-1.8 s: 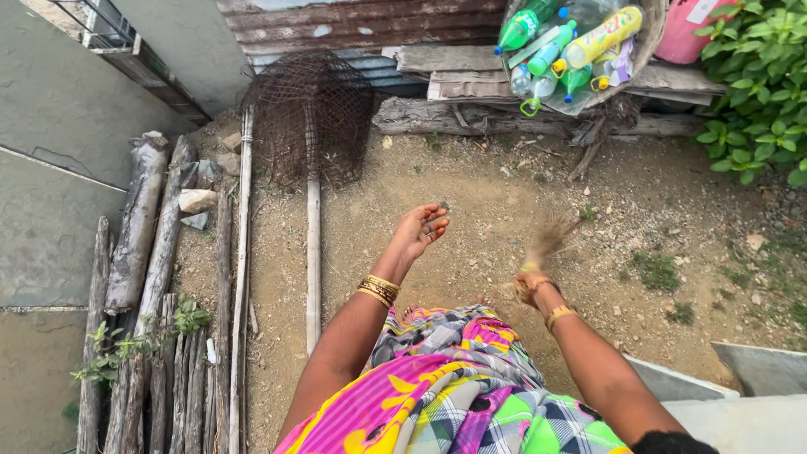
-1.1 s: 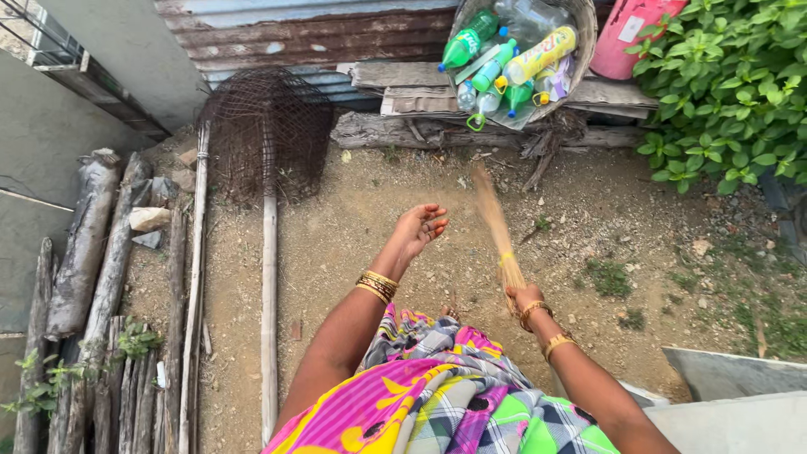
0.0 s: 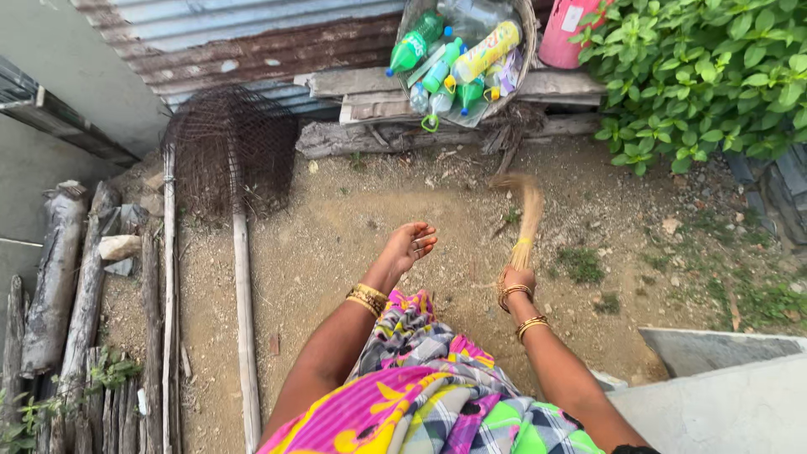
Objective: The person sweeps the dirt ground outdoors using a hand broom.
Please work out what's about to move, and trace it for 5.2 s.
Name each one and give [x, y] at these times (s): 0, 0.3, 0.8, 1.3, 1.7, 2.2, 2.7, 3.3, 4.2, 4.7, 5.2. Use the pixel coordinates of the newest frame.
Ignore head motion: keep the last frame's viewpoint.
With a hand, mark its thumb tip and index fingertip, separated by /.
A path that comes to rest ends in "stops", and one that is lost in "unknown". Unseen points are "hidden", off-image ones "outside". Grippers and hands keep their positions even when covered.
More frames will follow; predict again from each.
straw hand broom: [528, 224] [564, 263] [503, 216] [598, 300] [556, 231] [628, 268] [579, 211] [666, 276] [682, 250] [632, 174] [622, 197]
left hand: [417, 225]/[425, 226] [429, 218]/[437, 219] [431, 197]/[439, 199] [429, 176]/[438, 177] [481, 169]/[490, 171] [513, 166]/[521, 168] [550, 176]/[560, 180] [552, 178]/[562, 180] [545, 171]/[555, 175] [539, 171]/[548, 175] [531, 177]/[541, 179]
right hand: [505, 262]/[514, 268] [528, 295]/[538, 303] [498, 249]/[500, 254] [561, 299]/[573, 307] [553, 263]/[560, 265] [588, 290]/[586, 295] [575, 250]/[574, 252] [627, 270]/[622, 279] [649, 270]/[648, 278] [619, 194]/[623, 201] [615, 246]/[616, 251]

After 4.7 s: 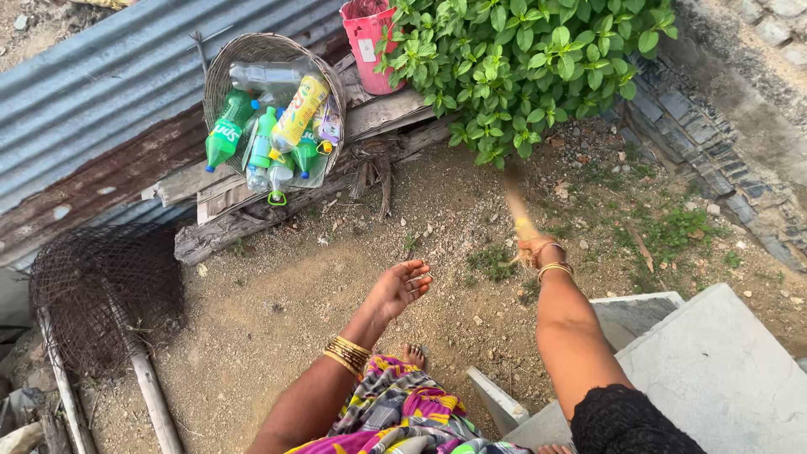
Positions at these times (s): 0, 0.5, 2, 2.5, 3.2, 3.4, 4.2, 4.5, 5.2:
straw hand broom: [520, 214] [514, 246] [361, 295] [308, 322] [278, 378] [260, 309] [238, 409] [162, 390] [127, 428]
left hand: [410, 263]/[422, 264] [410, 265]/[421, 263] [292, 349]/[300, 341] [239, 388]/[247, 377] [213, 412]/[219, 398] [204, 427]/[208, 414] outside/[191, 444] outside outside
right hand: [512, 239]/[520, 242] [520, 301]/[524, 302] [411, 342]/[417, 330] [335, 359]/[346, 349] [322, 358]/[328, 344] [297, 325]/[309, 312] [270, 380]/[276, 364] [229, 398]/[239, 380] [167, 420]/[176, 423]

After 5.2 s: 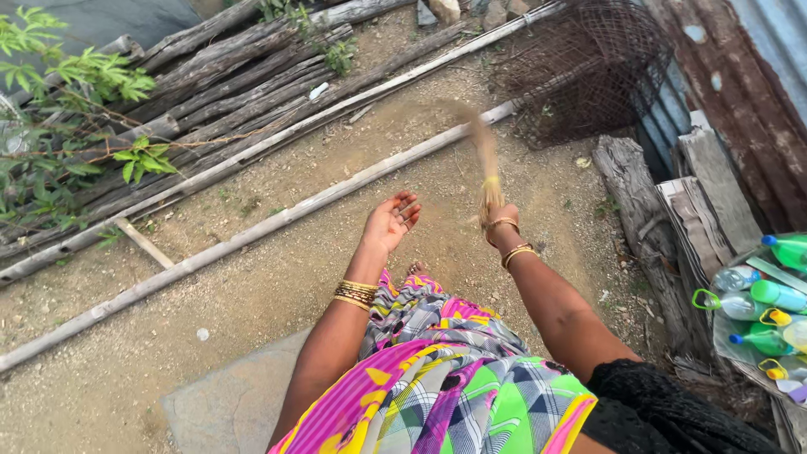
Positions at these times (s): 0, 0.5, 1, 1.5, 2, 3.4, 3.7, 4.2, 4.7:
straw hand broom: [488, 166] [368, 174] [492, 127] [366, 152] [487, 98] [304, 192] [425, 149] [382, 189] [443, 150]
left hand: [397, 201]/[406, 197] [395, 194]/[402, 189] [392, 181]/[399, 176] [405, 152]/[409, 146] [403, 146]/[408, 138] [326, 153]/[331, 144] [318, 158]/[323, 151] [350, 150]/[360, 145] [366, 169]/[376, 165]
right hand: [491, 200]/[486, 205] [427, 203]/[427, 210] [474, 146]/[467, 156] [438, 155]/[428, 156] [468, 127]/[462, 139] [376, 201]/[369, 207] [450, 173]/[443, 177] [413, 211]/[407, 215] [459, 184]/[455, 189]

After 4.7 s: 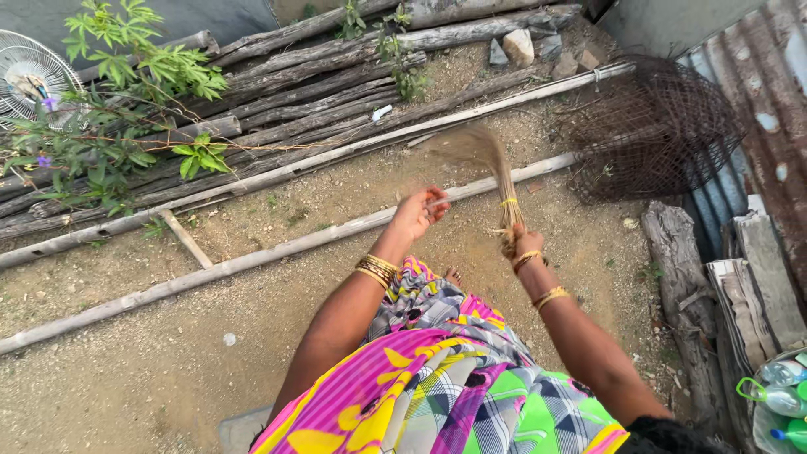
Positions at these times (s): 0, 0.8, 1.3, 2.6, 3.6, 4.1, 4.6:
straw hand broom: [504, 184] [533, 203] [488, 250] [557, 271] [592, 365] [587, 369] [601, 399]
left hand: [429, 192]/[439, 189] [524, 221]/[521, 233] [488, 199]/[493, 206] [523, 226]/[525, 234] [576, 263]/[578, 271] [584, 286]/[584, 295] [589, 295]/[587, 302]
right hand: [516, 220]/[510, 224] [525, 247]/[513, 247] [471, 257]/[468, 260] [505, 351]/[524, 346] [517, 399]/[530, 404] [536, 366]/[545, 375] [525, 407]/[536, 417]

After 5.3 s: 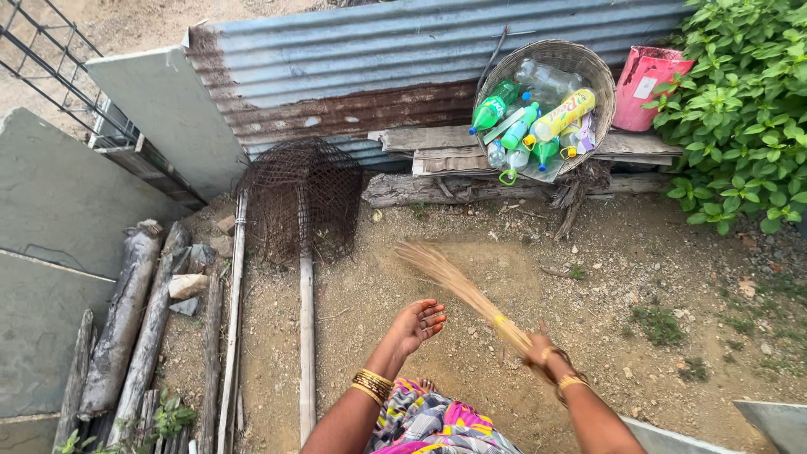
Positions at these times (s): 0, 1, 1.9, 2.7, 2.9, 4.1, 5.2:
straw hand broom: [474, 299] [515, 264] [496, 268] [487, 253] [460, 265] [504, 268] [629, 324]
left hand: [424, 302]/[433, 302] [428, 282]/[438, 282] [415, 282]/[425, 281] [415, 277]/[425, 276] [428, 271]/[439, 272] [466, 272]/[475, 274] [512, 282]/[522, 286]
right hand: [515, 360]/[519, 337] [531, 329]/[540, 316] [490, 309]/[498, 304] [481, 294]/[487, 291] [451, 293]/[454, 293] [546, 334]/[551, 313] [602, 364]/[605, 370]

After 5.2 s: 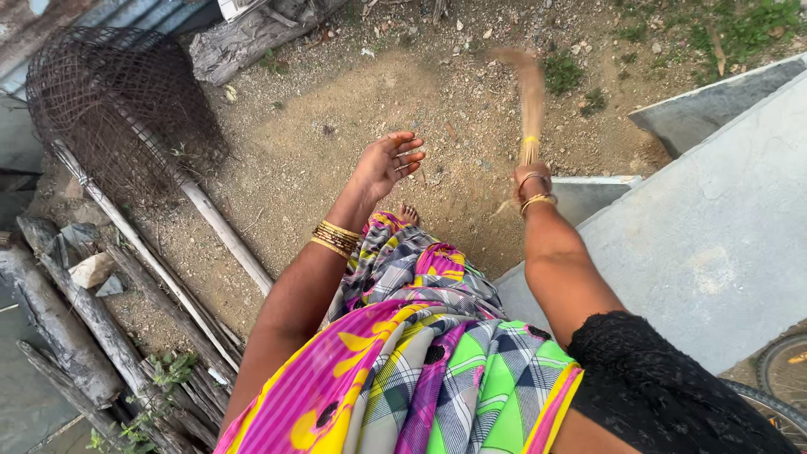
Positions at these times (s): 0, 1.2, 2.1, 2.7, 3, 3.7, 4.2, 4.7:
straw hand broom: [532, 122] [479, 171] [492, 219] [509, 161] [499, 208] [510, 183] [550, 176] [509, 95]
left hand: [398, 137]/[410, 136] [434, 136]/[448, 138] [443, 149]/[456, 151] [439, 147]/[451, 147] [442, 151]/[455, 153] [459, 147]/[474, 154] [462, 133]/[475, 132] [461, 124]/[471, 126]
right hand: [514, 172]/[518, 176] [520, 225]/[531, 214] [539, 252]/[547, 240] [526, 231]/[541, 225] [535, 251]/[548, 246] [494, 209]/[496, 218] [511, 213]/[515, 222] [504, 168]/[510, 169]

